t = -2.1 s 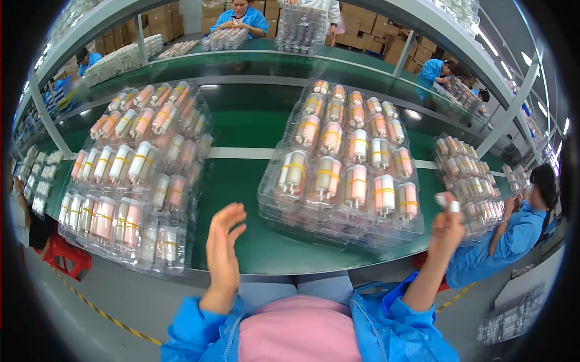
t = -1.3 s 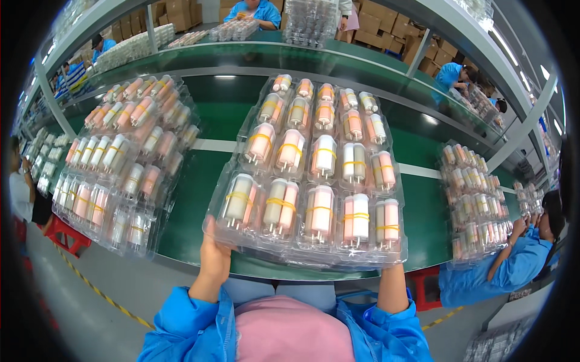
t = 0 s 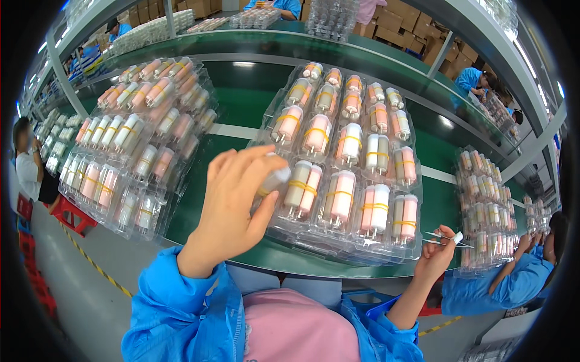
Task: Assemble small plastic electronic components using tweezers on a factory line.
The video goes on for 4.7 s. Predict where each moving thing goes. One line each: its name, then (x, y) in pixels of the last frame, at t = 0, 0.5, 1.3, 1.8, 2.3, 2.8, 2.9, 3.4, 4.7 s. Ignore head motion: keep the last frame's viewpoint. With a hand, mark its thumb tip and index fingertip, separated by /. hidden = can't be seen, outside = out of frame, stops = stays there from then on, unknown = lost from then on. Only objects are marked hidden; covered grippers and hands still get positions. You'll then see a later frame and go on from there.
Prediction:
stack of clear plastic trays of components: (343, 163) (339, 166) (348, 184) stops
rubber-banded cylinder bundle with white cap: (270, 177) (238, 159) (215, 238) (279, 301) (281, 300) stops
white-tipped metal tweezers: (444, 241) (428, 225) (455, 276) (339, 310) (326, 317) (325, 312) (325, 311) (328, 311) (329, 315)
left hand: (272, 193)/(273, 160) (232, 153)/(245, 149) (223, 256)/(212, 224) (283, 317)/(286, 285) (285, 315)/(290, 285) (286, 314)/(291, 285) (286, 313)/(291, 285) (287, 315)/(292, 287) (289, 314)/(296, 285)
right hand: (452, 235)/(443, 227) (418, 211)/(414, 200) (457, 275)/(459, 261) (322, 313)/(323, 297) (297, 318)/(302, 303) (296, 312)/(301, 301) stops

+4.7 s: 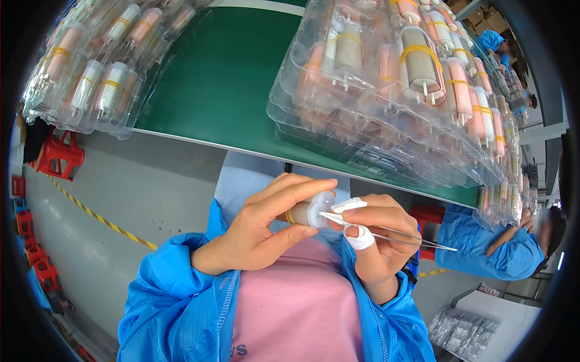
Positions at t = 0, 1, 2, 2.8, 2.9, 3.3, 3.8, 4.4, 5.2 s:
white-tipped metal tweezers: (386, 233) (392, 229) (396, 219) (405, 213) (401, 217) (399, 225) (397, 213) (389, 227) (389, 226)
right hand: (339, 227)/(348, 212) (345, 228)/(354, 210) (353, 216)/(360, 202) (356, 215)/(362, 198) (356, 217)/(363, 200) (349, 222)/(356, 206) (353, 216)/(365, 195) (340, 222)/(351, 206) (341, 220)/(352, 206)

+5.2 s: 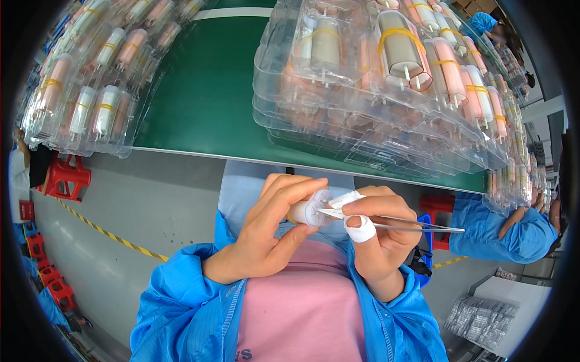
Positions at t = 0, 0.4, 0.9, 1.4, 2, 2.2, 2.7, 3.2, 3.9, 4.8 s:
white-tipped metal tweezers: (389, 223) (389, 223) (389, 220) (388, 222) (392, 219) (400, 204) (386, 230) (381, 232) stops
right hand: (339, 220)/(348, 206) (342, 220)/(349, 208) (340, 217)/(349, 204) (342, 219)/(349, 207) (332, 212)/(337, 200) (345, 207)/(351, 194) (329, 226)/(339, 208) (322, 227)/(336, 206) (324, 225)/(337, 210) (328, 224)/(338, 211)

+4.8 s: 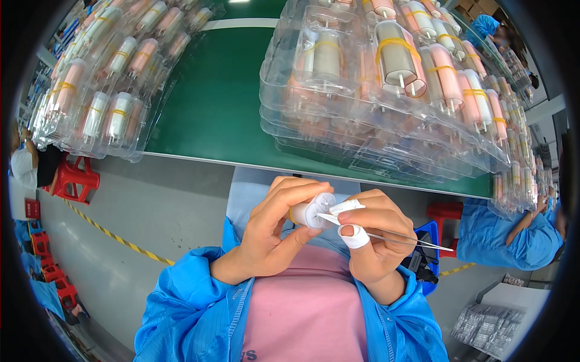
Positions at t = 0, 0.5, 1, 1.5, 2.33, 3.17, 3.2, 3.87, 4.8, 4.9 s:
white-tipped metal tweezers: (383, 233) (385, 233) (383, 235) (384, 235) (391, 230) (391, 223) (391, 223) (389, 221) (392, 223) (391, 225)
right hand: (332, 227)/(341, 214) (331, 228)/(343, 214) (331, 229)/(342, 214) (332, 230)/(343, 218) (343, 230)/(358, 210) (342, 220)/(353, 203) (342, 219)/(352, 202) (340, 216)/(350, 202) (344, 219)/(355, 204) (343, 223)/(354, 208)

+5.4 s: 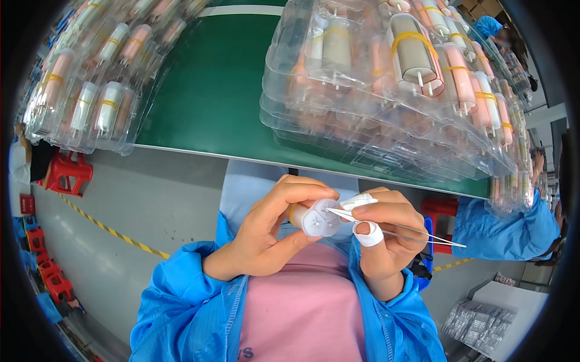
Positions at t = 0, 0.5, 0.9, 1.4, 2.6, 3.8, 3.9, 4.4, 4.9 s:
white-tipped metal tweezers: (394, 228) (395, 226) (393, 226) (398, 213) (397, 227) (391, 224) stops
left hand: (321, 235)/(328, 193) (319, 237)/(331, 191) (317, 235)/(327, 190) (314, 230)/(323, 184) (311, 231)/(326, 195) (314, 225)/(329, 182) stops
right hand: (344, 225)/(358, 209) (346, 222)/(356, 208) (342, 217)/(349, 205) (344, 210)/(349, 197) (341, 219)/(347, 205) stops

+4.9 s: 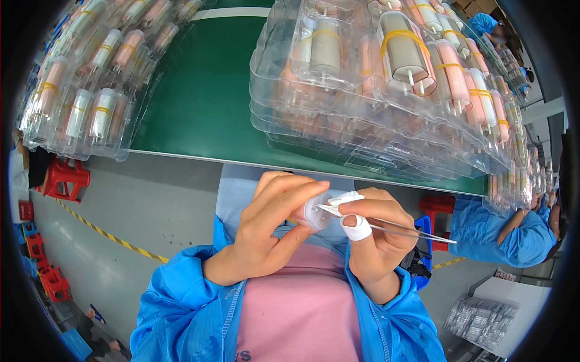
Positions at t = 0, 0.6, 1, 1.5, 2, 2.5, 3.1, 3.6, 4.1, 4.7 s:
left hand: (311, 227)/(324, 184) (313, 229)/(327, 187) (313, 231)/(327, 187) (313, 228)/(315, 184) (312, 229)/(312, 189) (309, 232)/(313, 189) (309, 231)/(312, 189) (308, 231)/(312, 187) (306, 229)/(314, 191) (315, 238)/(317, 188)

